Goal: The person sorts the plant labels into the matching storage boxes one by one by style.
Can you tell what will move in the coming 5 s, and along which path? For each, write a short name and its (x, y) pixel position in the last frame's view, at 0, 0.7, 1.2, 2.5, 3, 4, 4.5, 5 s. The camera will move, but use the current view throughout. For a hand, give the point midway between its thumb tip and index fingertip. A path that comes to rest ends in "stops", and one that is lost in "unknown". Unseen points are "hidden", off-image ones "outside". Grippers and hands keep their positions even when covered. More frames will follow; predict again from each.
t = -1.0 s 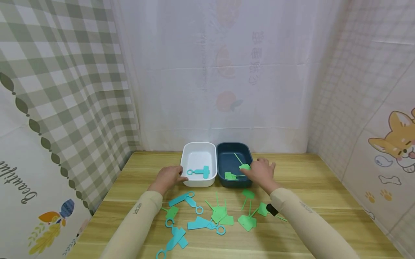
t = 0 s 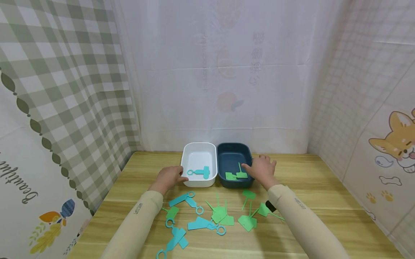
green T-shaped plant label: (263, 209) (263, 209) (263, 209) (264, 209) (264, 209) (265, 208) (267, 207) (267, 201)
right hand: (253, 166) (263, 167) (271, 177) (269, 214) (270, 215) (273, 214) (273, 212) (274, 205)

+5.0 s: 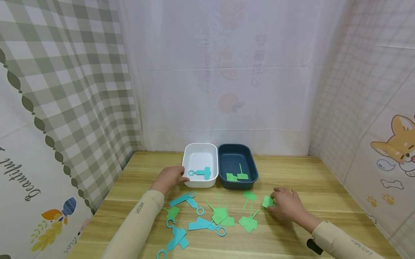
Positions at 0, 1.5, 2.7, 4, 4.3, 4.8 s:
green T-shaped plant label: (268, 202) (264, 179) (250, 167) (240, 164) (236, 167) (230, 171)
right hand: (275, 206) (271, 183) (257, 170) (246, 166) (241, 169) (236, 172)

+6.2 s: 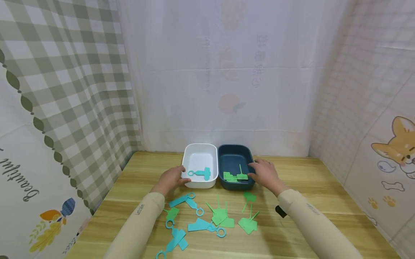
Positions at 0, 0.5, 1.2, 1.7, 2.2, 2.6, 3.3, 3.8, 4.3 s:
green T-shaped plant label: (246, 225) (246, 225) (246, 225) (246, 225) (245, 224) (243, 221) (239, 212) (237, 207) (234, 194)
right hand: (254, 171) (270, 185) (261, 216) (259, 221) (260, 220) (260, 219) (256, 210) (254, 205) (252, 195)

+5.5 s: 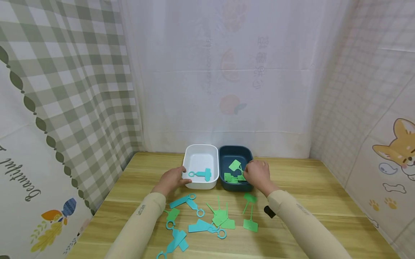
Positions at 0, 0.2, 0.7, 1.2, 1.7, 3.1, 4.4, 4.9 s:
green T-shaped plant label: (235, 165) (235, 163) (228, 173) stops
right hand: (252, 175) (251, 174) (246, 169) (253, 169) (264, 174) (257, 215) (255, 229) (255, 228)

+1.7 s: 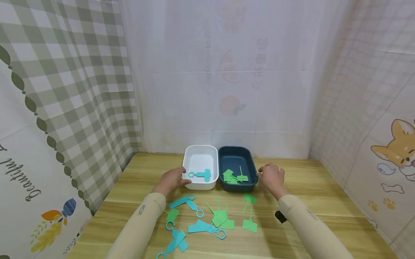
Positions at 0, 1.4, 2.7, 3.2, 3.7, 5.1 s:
right hand: (263, 174) (257, 215) (254, 230) (254, 229) (255, 228) (257, 226)

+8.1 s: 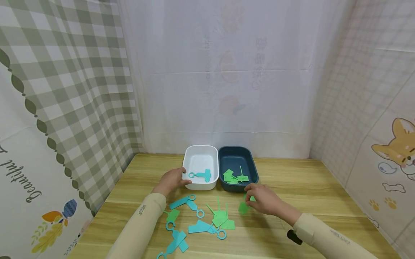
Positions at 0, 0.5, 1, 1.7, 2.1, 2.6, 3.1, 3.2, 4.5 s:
green T-shaped plant label: (244, 208) (238, 182) (234, 173) (233, 180) stops
green T-shaped plant label: (250, 199) (250, 199) (250, 199) (250, 199) (250, 199) (250, 199) (249, 207) (248, 207) (253, 212)
right hand: (252, 206) (247, 182) (243, 172) (243, 174) (253, 173) (266, 196) (259, 215) stops

